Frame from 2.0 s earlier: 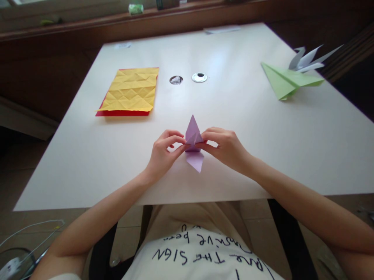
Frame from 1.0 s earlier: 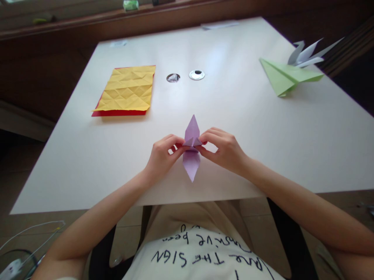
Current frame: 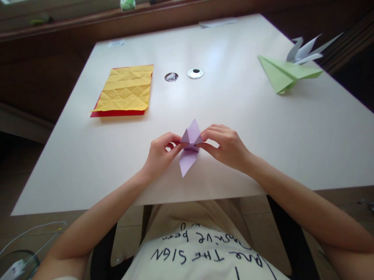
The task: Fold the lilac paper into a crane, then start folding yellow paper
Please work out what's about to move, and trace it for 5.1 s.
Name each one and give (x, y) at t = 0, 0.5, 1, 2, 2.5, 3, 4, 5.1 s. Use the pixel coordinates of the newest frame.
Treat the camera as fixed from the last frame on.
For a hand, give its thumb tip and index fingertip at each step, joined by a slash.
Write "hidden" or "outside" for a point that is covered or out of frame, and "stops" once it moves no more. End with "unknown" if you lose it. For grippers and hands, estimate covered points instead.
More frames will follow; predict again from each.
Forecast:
lilac paper crane: (191, 146) (193, 139) (193, 143) (191, 138) (193, 134) (194, 143) (212, 31) hidden
left hand: (187, 144)/(186, 144) (185, 140)/(183, 141) (188, 146)/(189, 145) (183, 139)/(182, 139) (183, 138)/(184, 134) (185, 150)/(185, 148) (205, 33)/(202, 38) unknown
right hand: (198, 143)/(202, 146) (201, 138)/(202, 142) (200, 139)/(198, 142) (202, 136)/(201, 139) (208, 134)/(202, 136) (205, 149)/(203, 149) (234, 11)/(227, 25) unknown

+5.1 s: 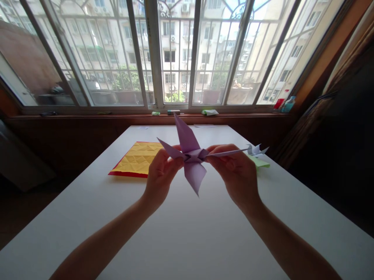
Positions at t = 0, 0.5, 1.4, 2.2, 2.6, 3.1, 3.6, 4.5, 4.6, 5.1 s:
lilac paper crane: (193, 156) (193, 160) (198, 155) (194, 164) (198, 176) (201, 178) (192, 178) (206, 183) stops
left hand: (182, 158)/(181, 154) (187, 162)/(188, 160) (182, 156)/(181, 154) (187, 170)/(186, 152) (180, 169)/(188, 163) (178, 168)/(189, 165) (185, 169)/(191, 172) (197, 183)/(199, 181) (197, 183)/(199, 181) (194, 179)/(196, 177)
right hand: (208, 158)/(209, 157) (201, 159)/(203, 163) (211, 155)/(215, 154) (202, 161)/(196, 156) (206, 166)/(200, 167) (207, 166)/(199, 168) (218, 159)/(216, 145) (196, 183)/(196, 182) stops

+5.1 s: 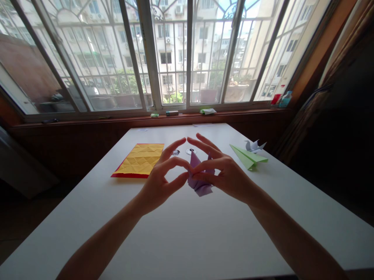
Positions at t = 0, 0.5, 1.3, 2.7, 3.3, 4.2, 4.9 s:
lilac paper crane: (200, 179) (203, 176) (204, 183) (206, 184) (206, 185) (205, 183) (203, 183)
left hand: (190, 174)/(191, 172) (188, 176)/(192, 174) (189, 182)/(192, 181) (190, 185)/(198, 185) (190, 184)/(193, 183) (196, 181)/(193, 173) (192, 176)/(192, 175)
right hand: (192, 176)/(190, 177) (193, 174)/(193, 178) (201, 175)/(197, 181) (202, 177)/(198, 182) (199, 176)/(201, 181) (201, 172)/(201, 176) (200, 171)/(199, 177)

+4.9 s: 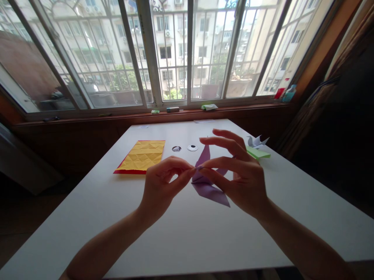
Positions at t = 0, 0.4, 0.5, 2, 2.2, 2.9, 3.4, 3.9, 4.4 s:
lilac paper crane: (206, 180) (207, 180) (207, 180) (207, 183) (208, 182) (195, 157) (189, 148) (185, 153) (197, 172)
left hand: (195, 172)/(194, 171) (195, 172)/(193, 171) (195, 172)/(192, 171) (198, 174)/(197, 172) (202, 178)/(201, 174) (189, 162)/(188, 160) (178, 150)/(178, 150) (183, 153)/(178, 154) (191, 170)/(191, 168)
right hand: (203, 167)/(202, 173) (203, 168)/(203, 175) (203, 168)/(204, 176) (205, 170)/(203, 177) (204, 166)/(204, 172) (205, 158)/(207, 162) (207, 151)/(211, 149) (216, 154)/(213, 147) (210, 153)/(202, 152)

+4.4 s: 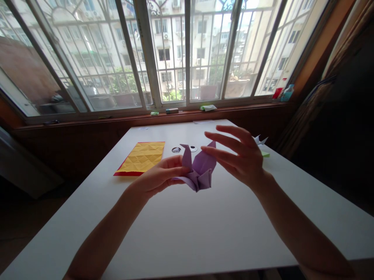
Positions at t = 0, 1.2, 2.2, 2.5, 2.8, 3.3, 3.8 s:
lilac paper crane: (198, 171) (189, 170) (192, 171) (192, 171) (190, 169) (187, 167) (188, 174)
left hand: (191, 169)/(191, 168) (181, 174)/(182, 168) (191, 169)/(185, 171) (189, 169)/(184, 170) (188, 168)/(182, 169) (182, 165)/(179, 165) (183, 173)/(181, 172)
right hand: (210, 152)/(202, 151) (204, 156)/(198, 158) (200, 159)/(195, 164) (202, 154)/(195, 155) (205, 153)/(198, 155) (203, 162)/(204, 177) (211, 170)/(229, 181)

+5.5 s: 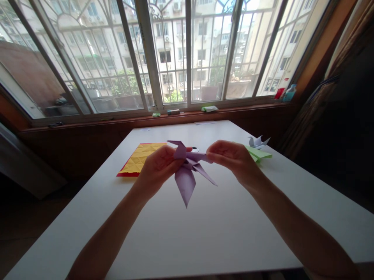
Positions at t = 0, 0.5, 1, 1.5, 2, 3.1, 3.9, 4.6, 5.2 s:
lilac paper crane: (187, 163) (189, 164) (188, 164) (183, 153) (187, 156) (184, 153) (186, 152) (198, 162) (199, 171)
left hand: (187, 159)/(186, 154) (187, 162)/(185, 161) (187, 159)/(183, 159) (177, 150)/(173, 151) (181, 154)/(178, 155) (177, 152)/(172, 152) (180, 151)/(176, 154) (193, 160)/(190, 163) (193, 167)/(193, 169)
right hand: (206, 155)/(209, 157) (209, 154)/(213, 153) (212, 151)/(220, 150) (200, 164)/(194, 175) (192, 174)/(185, 172) (192, 178)/(187, 174) (209, 165)/(201, 168) (214, 157)/(209, 159) (219, 168)/(217, 166)

